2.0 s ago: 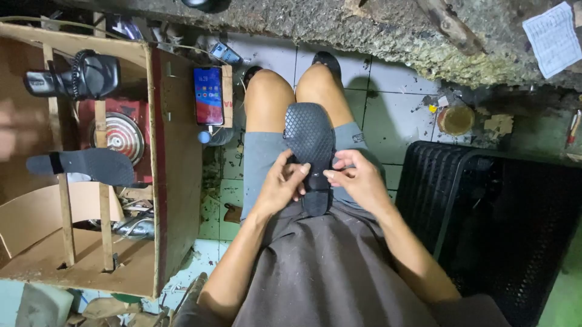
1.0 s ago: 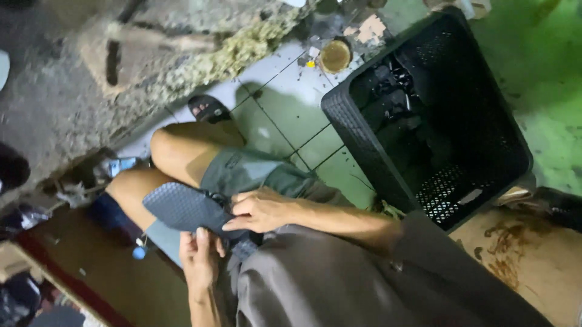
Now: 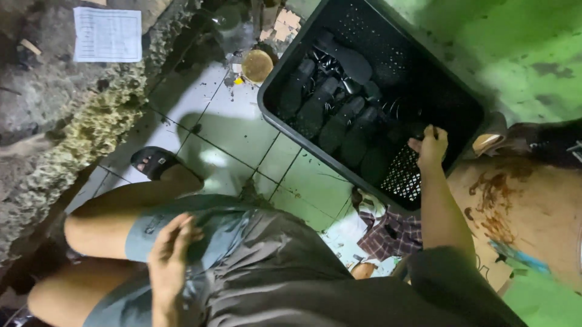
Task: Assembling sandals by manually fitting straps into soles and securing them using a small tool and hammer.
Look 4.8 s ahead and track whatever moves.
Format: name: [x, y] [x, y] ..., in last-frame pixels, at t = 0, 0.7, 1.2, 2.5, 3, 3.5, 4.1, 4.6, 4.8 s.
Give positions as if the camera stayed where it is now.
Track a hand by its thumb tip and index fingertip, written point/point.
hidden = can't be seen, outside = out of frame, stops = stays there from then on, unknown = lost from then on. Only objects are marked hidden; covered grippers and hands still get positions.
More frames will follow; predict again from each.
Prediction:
left hand: [187, 230]/[186, 216] [142, 252]/[139, 243] outside unknown
right hand: [430, 126]/[432, 127] [331, 146]/[334, 139] [168, 162]/[157, 158] outside outside outside outside outside outside

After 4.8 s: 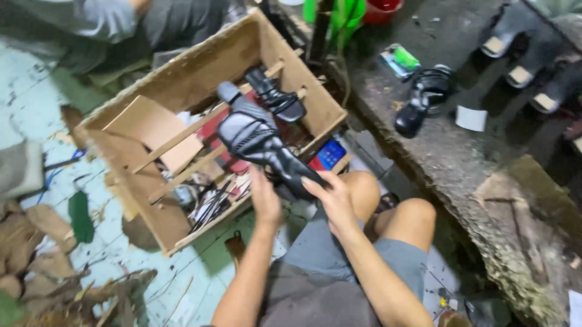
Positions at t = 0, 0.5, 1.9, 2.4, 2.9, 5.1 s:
black strappy sandal upper with pink underside: [270, 154] [222, 127] [213, 123] stops
black heeled outsole: [277, 184] [196, 149] [189, 145] stops
black strappy heeled sandal: hidden hidden hidden outside [231, 213] hidden
left hand: [261, 176]/[255, 165] [185, 152]/[173, 149] [390, 189]/[384, 185] [398, 210]/[390, 179] [248, 211]/[209, 184] [384, 231]/[387, 223]
right hand: [305, 180]/[310, 175] [246, 145]/[250, 143] unknown

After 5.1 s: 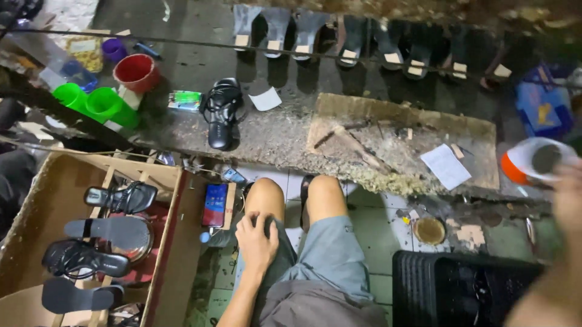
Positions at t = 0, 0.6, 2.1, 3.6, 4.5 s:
black heeled outsole: [82, 296] [82, 296] [82, 296] [82, 296] [68, 298]
white cup: [541, 161] [345, 95] [369, 141] hidden hidden
left hand: [272, 223]/[270, 216] [270, 225]/[261, 224] [267, 235]/[261, 235] [255, 284]/[249, 257] [118, 306]/[87, 298]
right hand: [566, 174]/[561, 165] [388, 99]/[382, 89] [402, 145]/[392, 140] [327, 231]/[333, 211] [296, 223]/[300, 206]

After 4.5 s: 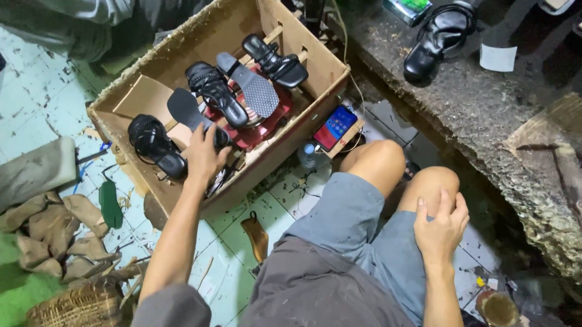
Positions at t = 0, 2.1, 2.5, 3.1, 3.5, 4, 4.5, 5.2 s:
black strappy sandal upper with pink underside: [216, 93] [216, 93] [212, 91] [259, 114] [393, 237] [398, 246] [408, 245] [400, 244]
wooden-handled hammer: [567, 173] [563, 165] [568, 167] [567, 161] [469, 253] [472, 253] [462, 236] [460, 232]
left hand: [227, 150]/[212, 125] [198, 160]/[174, 148] [239, 130]/[228, 100] [260, 103]/[247, 85] [414, 197]/[413, 192] [431, 212]/[433, 204] [440, 217]/[441, 211] [431, 219]/[432, 218]
right hand: [423, 203]/[444, 192] [558, 181]/[566, 193] [565, 186]/[578, 189] [567, 176]/outside [464, 252]/[469, 247] [462, 250]/[462, 250] [453, 240]/[460, 247] [452, 228]/[462, 236]

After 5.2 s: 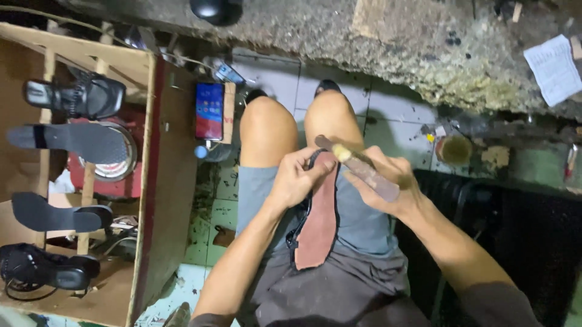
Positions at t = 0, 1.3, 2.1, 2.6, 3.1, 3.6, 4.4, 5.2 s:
black strappy sandal upper with pink underside: [316, 211] [244, 121] [292, 182] [313, 182] [321, 188] [323, 186] [325, 190] [322, 198]
wooden-handled hammer: [356, 166] [369, 192] [374, 197] [380, 184] [407, 136] [370, 167] [357, 161] [332, 173]
left hand: [330, 164]/[331, 163] [300, 178]/[292, 171] [273, 157]/[261, 141] [316, 152]/[312, 146] [326, 159]/[324, 151] [328, 160]/[329, 149] [340, 161]/[338, 143] [337, 164]/[330, 161]
right hand: [346, 170]/[357, 173] [353, 199]/[355, 198] [346, 219]/[360, 217] [353, 190]/[368, 194] [374, 151]/[385, 161] [355, 171]/[369, 180] [349, 163]/[353, 161] [353, 178]/[350, 165]

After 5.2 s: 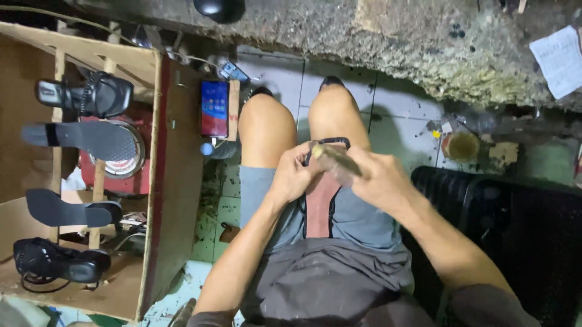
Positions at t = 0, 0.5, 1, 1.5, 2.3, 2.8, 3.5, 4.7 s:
black strappy sandal upper with pink underside: [323, 189] [308, 187] [252, 159] [258, 164] [277, 172] [280, 177] [283, 175] [290, 186]
wooden-handled hammer: [333, 163] [417, 17] [428, 46] stops
left hand: [338, 155]/[331, 153] [288, 153]/[291, 171] [195, 153]/[209, 139] [187, 174]/[159, 141] [252, 175]/[243, 165] [256, 177]/[248, 173] [258, 178]/[251, 175] [268, 191]/[273, 181]
right hand: [354, 170]/[351, 157] [416, 54]/[425, 45] [315, 182]/[301, 188] [318, 177]/[308, 190] [288, 161]/[275, 161] [294, 164]/[278, 167] [284, 163]/[279, 165] [300, 180]/[298, 178]

